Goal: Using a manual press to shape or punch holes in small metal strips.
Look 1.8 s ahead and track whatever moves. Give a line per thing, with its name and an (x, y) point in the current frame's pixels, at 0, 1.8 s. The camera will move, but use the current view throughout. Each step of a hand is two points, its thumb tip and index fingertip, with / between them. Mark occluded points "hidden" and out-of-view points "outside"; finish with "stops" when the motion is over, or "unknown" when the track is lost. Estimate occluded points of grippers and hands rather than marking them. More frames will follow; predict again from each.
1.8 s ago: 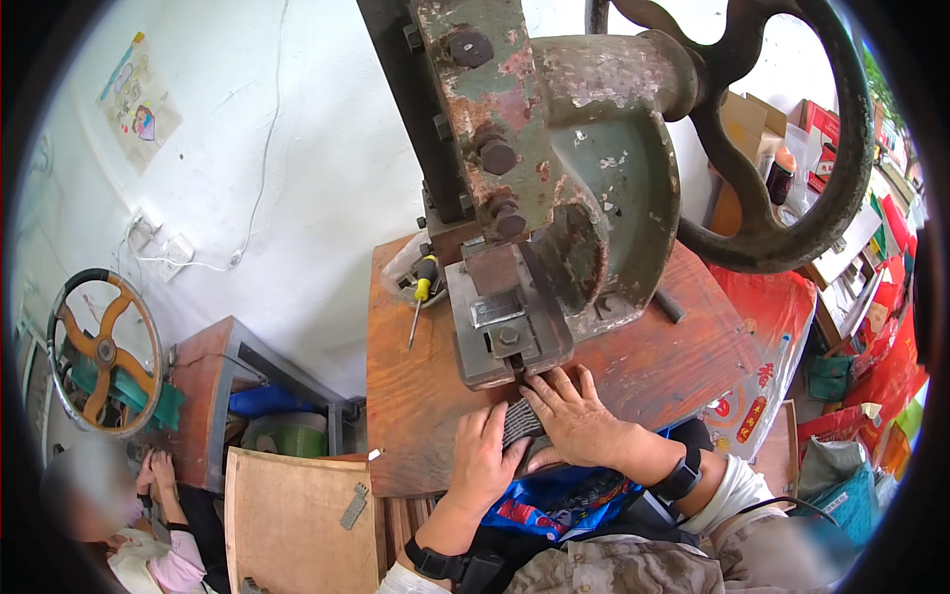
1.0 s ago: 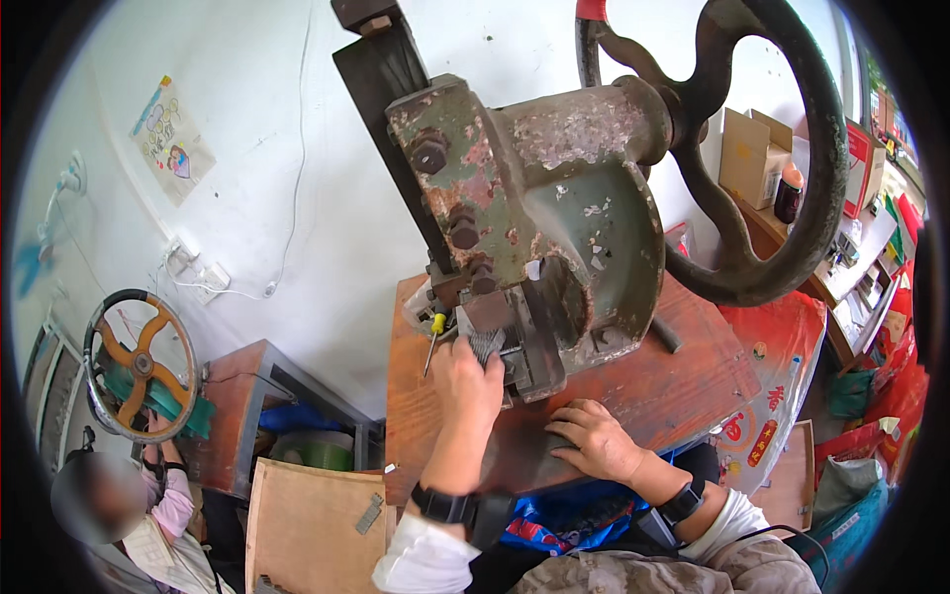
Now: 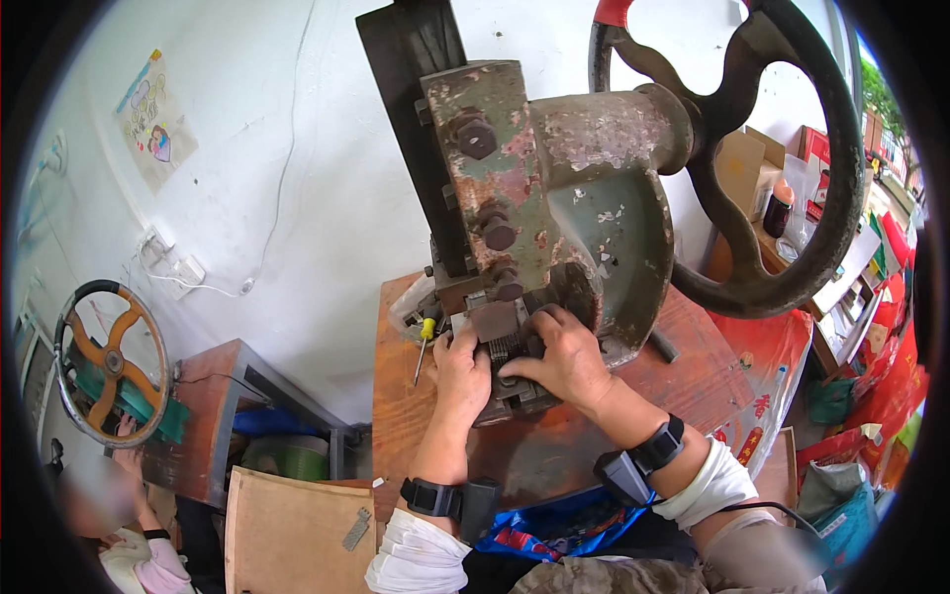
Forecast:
right hand: (508, 365)/(529, 328) (804, 265)/(814, 235)

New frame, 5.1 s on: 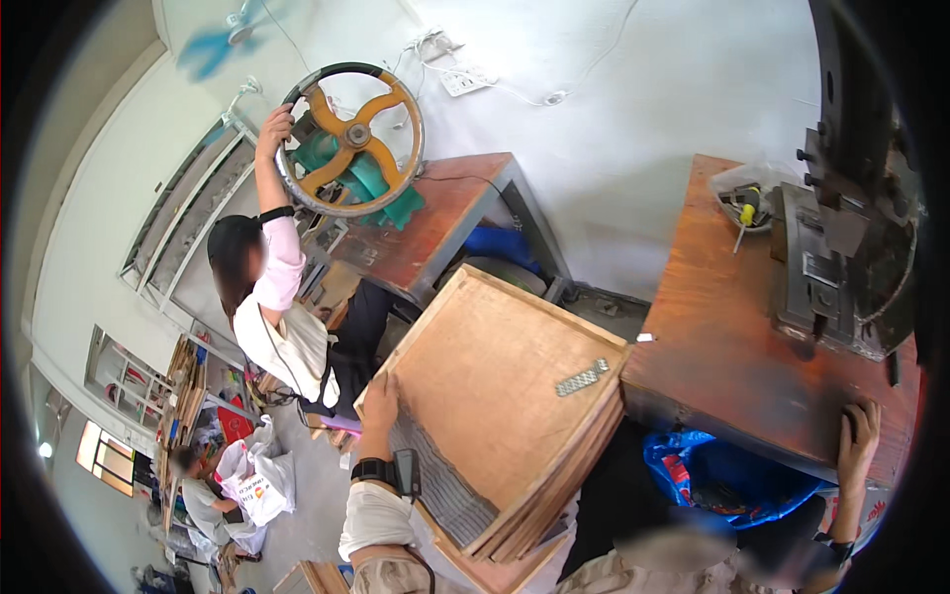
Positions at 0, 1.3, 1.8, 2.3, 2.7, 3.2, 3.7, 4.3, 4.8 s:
stack of small metal strips: hidden (391, 400) (394, 403) (392, 402) (385, 398) (463, 338) (796, 241) (802, 277) (817, 272)
left hand: (392, 378)/(387, 374) (390, 415)/(386, 390) (390, 421)/(387, 397) (387, 418)/(385, 395) (386, 415)/(380, 390) (469, 351)/(470, 326) (808, 266)/(788, 245) (785, 265)/(798, 238) (794, 259)/(805, 231)

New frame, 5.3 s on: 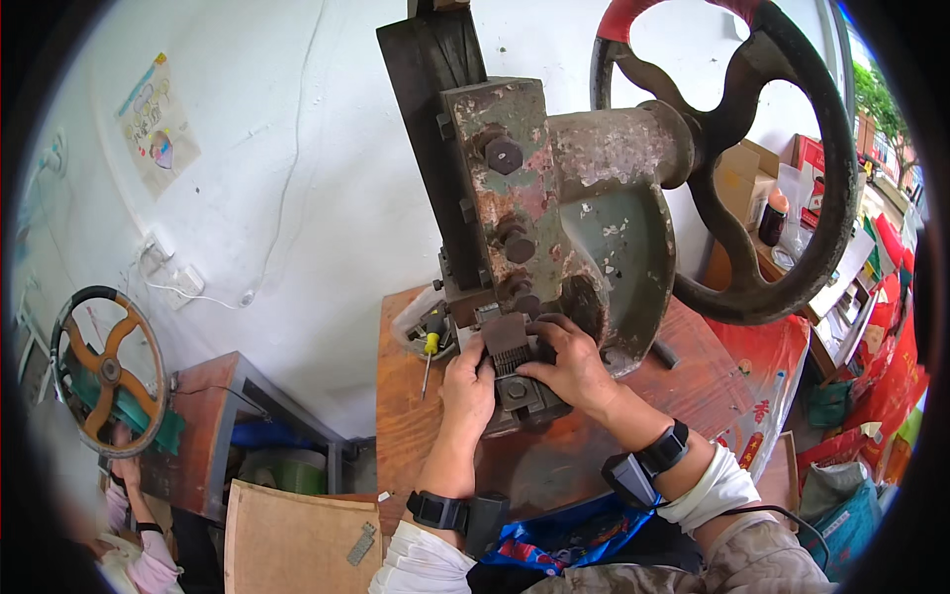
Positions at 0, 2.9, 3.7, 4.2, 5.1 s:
stack of small metal strips: (511, 358) (501, 484) (457, 490) (509, 538) hidden
left hand: (486, 361)/(485, 333) (505, 498)/(480, 470) (443, 474)/(469, 471) (457, 513)/(524, 513) outside
right hand: (522, 372)/(528, 324) (698, 417)/(696, 406) (655, 429)/(655, 418) (653, 429)/(652, 420) (680, 404)/(674, 397)

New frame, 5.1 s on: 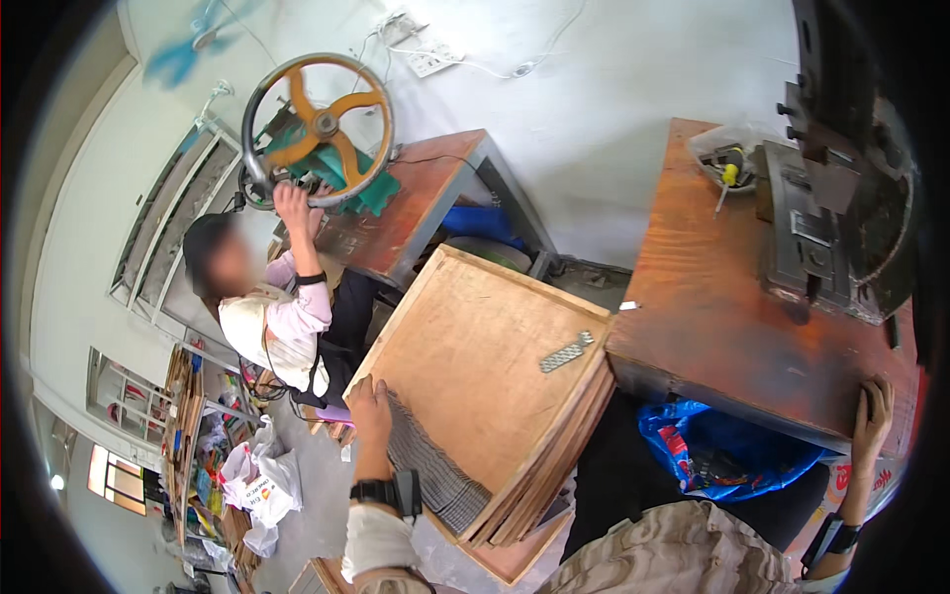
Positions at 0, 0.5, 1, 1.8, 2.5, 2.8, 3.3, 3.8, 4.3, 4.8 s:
stack of small metal strips: hidden (393, 398) (392, 398) (448, 327) (795, 206) (785, 230) (803, 230) (803, 233) (806, 231) (816, 220)
left hand: (388, 380)/(382, 376) (388, 415)/(381, 392) (388, 415)/(384, 391) (452, 340)/(452, 314) (812, 219)/(800, 199) (766, 209)/(776, 188) (771, 224)/(784, 194) (775, 225)/(781, 192) (779, 223)/(788, 191) (792, 211)/(794, 185)

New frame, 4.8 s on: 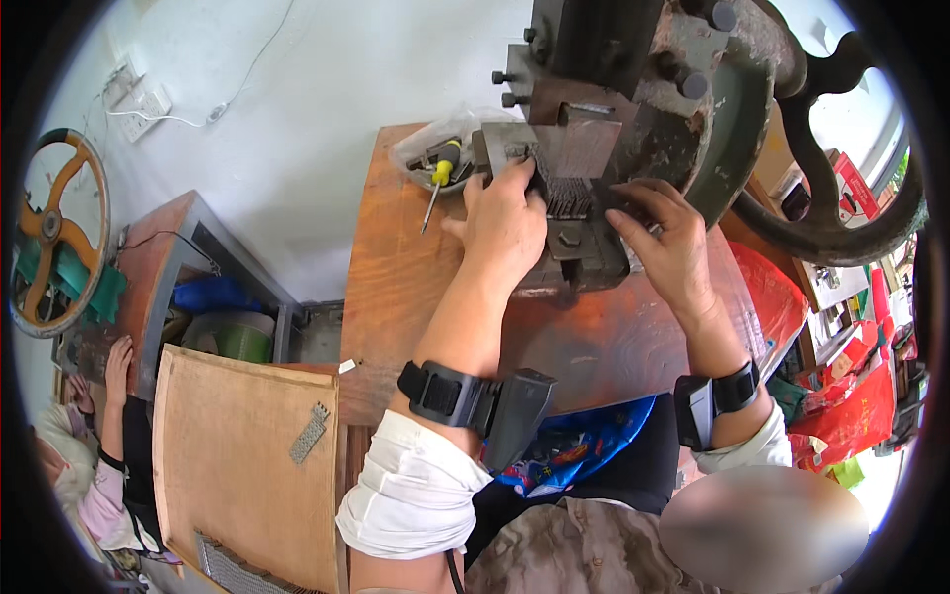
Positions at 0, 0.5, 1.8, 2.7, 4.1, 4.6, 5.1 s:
large dark press handwheel with red rim section: (813, 77) (813, 77) (813, 77) (813, 77) (794, 82) (795, 89) (831, 83)
stack of small metal strips: (566, 199) (567, 208) (561, 214) (557, 218) (537, 219) (521, 199) (465, 357)
left hand: (531, 199)/(530, 168) (537, 216)/(531, 178) (527, 206)/(522, 176) (528, 221)/(526, 185) (522, 241)/(527, 202) (548, 206)/(521, 193) (485, 371)/(455, 337)
right hand: (612, 220)/(619, 194) (583, 233)/(601, 195) (572, 236)/(588, 186) unknown

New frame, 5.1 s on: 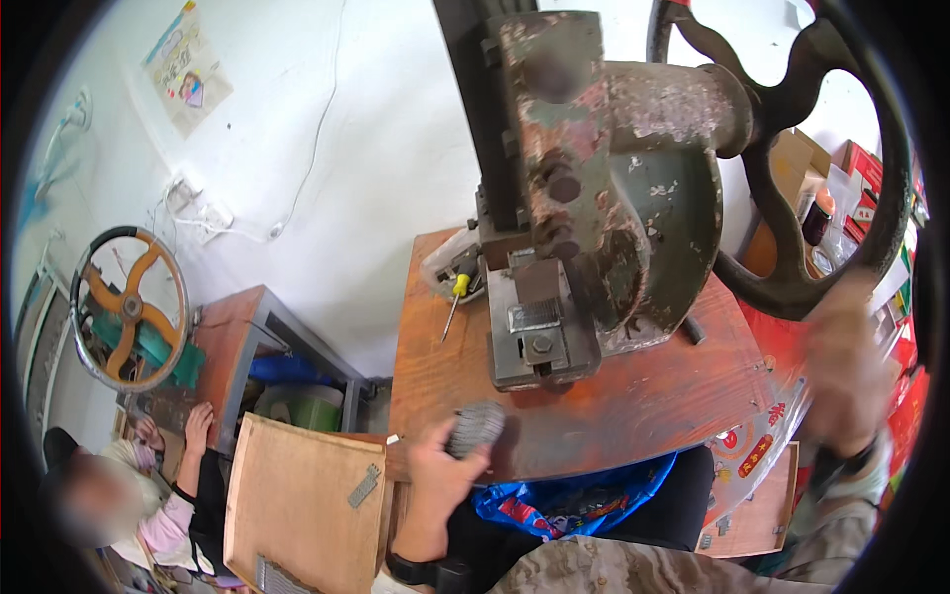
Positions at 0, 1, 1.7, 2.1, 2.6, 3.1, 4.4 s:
stack of small metal strips: (475, 429) (523, 436) (525, 436) (533, 433) (540, 435) (528, 436) (534, 442)
single perforated metal strip: hidden hidden hidden hidden (607, 392) (666, 460) hidden
left hand: (490, 440)/(468, 414) (534, 463)/(483, 404) unknown
right hand: (802, 380)/(805, 357) (552, 458)/(540, 434) (545, 440)/(540, 428) (561, 425)/(559, 418) (636, 388)/(639, 374) (676, 465)/(671, 462) (553, 464)/(536, 416)

